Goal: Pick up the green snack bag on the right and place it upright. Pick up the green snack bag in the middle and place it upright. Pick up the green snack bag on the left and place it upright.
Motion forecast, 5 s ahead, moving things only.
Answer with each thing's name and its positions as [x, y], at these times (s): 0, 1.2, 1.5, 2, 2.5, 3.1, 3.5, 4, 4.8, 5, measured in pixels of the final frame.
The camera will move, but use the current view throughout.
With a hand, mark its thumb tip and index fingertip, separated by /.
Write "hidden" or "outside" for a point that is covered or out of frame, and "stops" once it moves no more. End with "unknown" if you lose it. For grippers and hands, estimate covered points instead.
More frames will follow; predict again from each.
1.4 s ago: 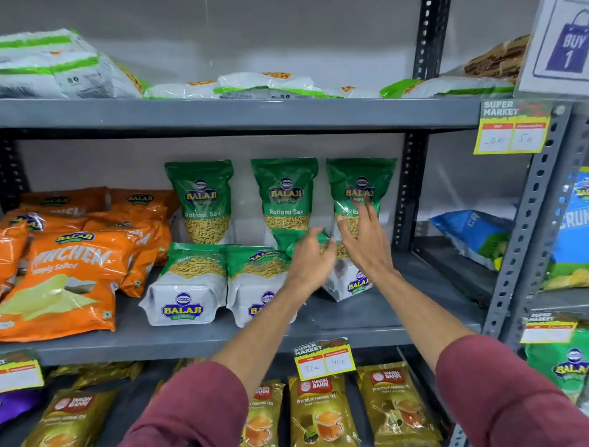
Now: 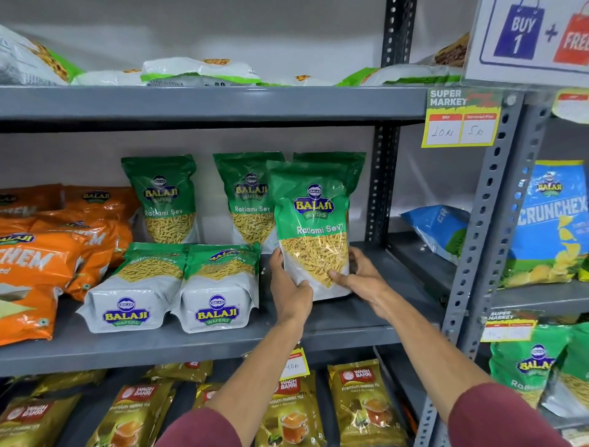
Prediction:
green Balaji Ratlami Sev snack bag: [313, 230] [359, 225] stops
green Balaji Ratlami Sev snack bag: [219, 286] [219, 286] [221, 285] [223, 281] [236, 239] [257, 227] stops
green Balaji Ratlami Sev snack bag: [136, 287] [136, 287] [136, 287] [136, 287] [136, 287] [136, 287] [136, 287] [136, 287] [142, 256] [143, 236]
left hand: [301, 286]/[279, 250] [246, 240]/[234, 225] [196, 264]/[185, 265] [199, 276]/[200, 271] [215, 269]/[196, 248] [240, 277]/[231, 268] [241, 286]/[229, 271] [137, 240]/[130, 237] [118, 279]/[111, 270] [124, 282]/[107, 255]
right hand: [325, 276]/[338, 252] [276, 255]/[281, 241] [243, 259]/[253, 278] [238, 272]/[246, 274] [244, 274]/[260, 252] [269, 279]/[284, 253] [269, 287]/[288, 256] [175, 272]/[179, 260] [148, 283]/[164, 269] [149, 289]/[177, 254]

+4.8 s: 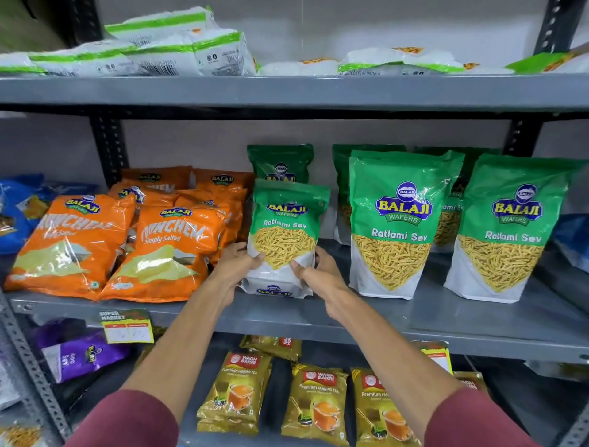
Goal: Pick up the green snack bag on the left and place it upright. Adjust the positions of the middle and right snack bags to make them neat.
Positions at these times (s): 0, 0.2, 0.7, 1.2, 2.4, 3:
green Balaji Ratlami Sev snack bag: [284, 238] [285, 219] [278, 220] [275, 227] stops
left hand: [264, 256]/[253, 248] [268, 260]/[249, 233] [267, 264]/[251, 233] [264, 271]/[247, 243] [366, 282]/[348, 262] [481, 284]/[460, 264]
right hand: [290, 263]/[299, 252] [289, 269]/[309, 239] [276, 262]/[302, 241] [280, 270]/[299, 250] [418, 275]/[414, 272] [524, 257]/[544, 247]

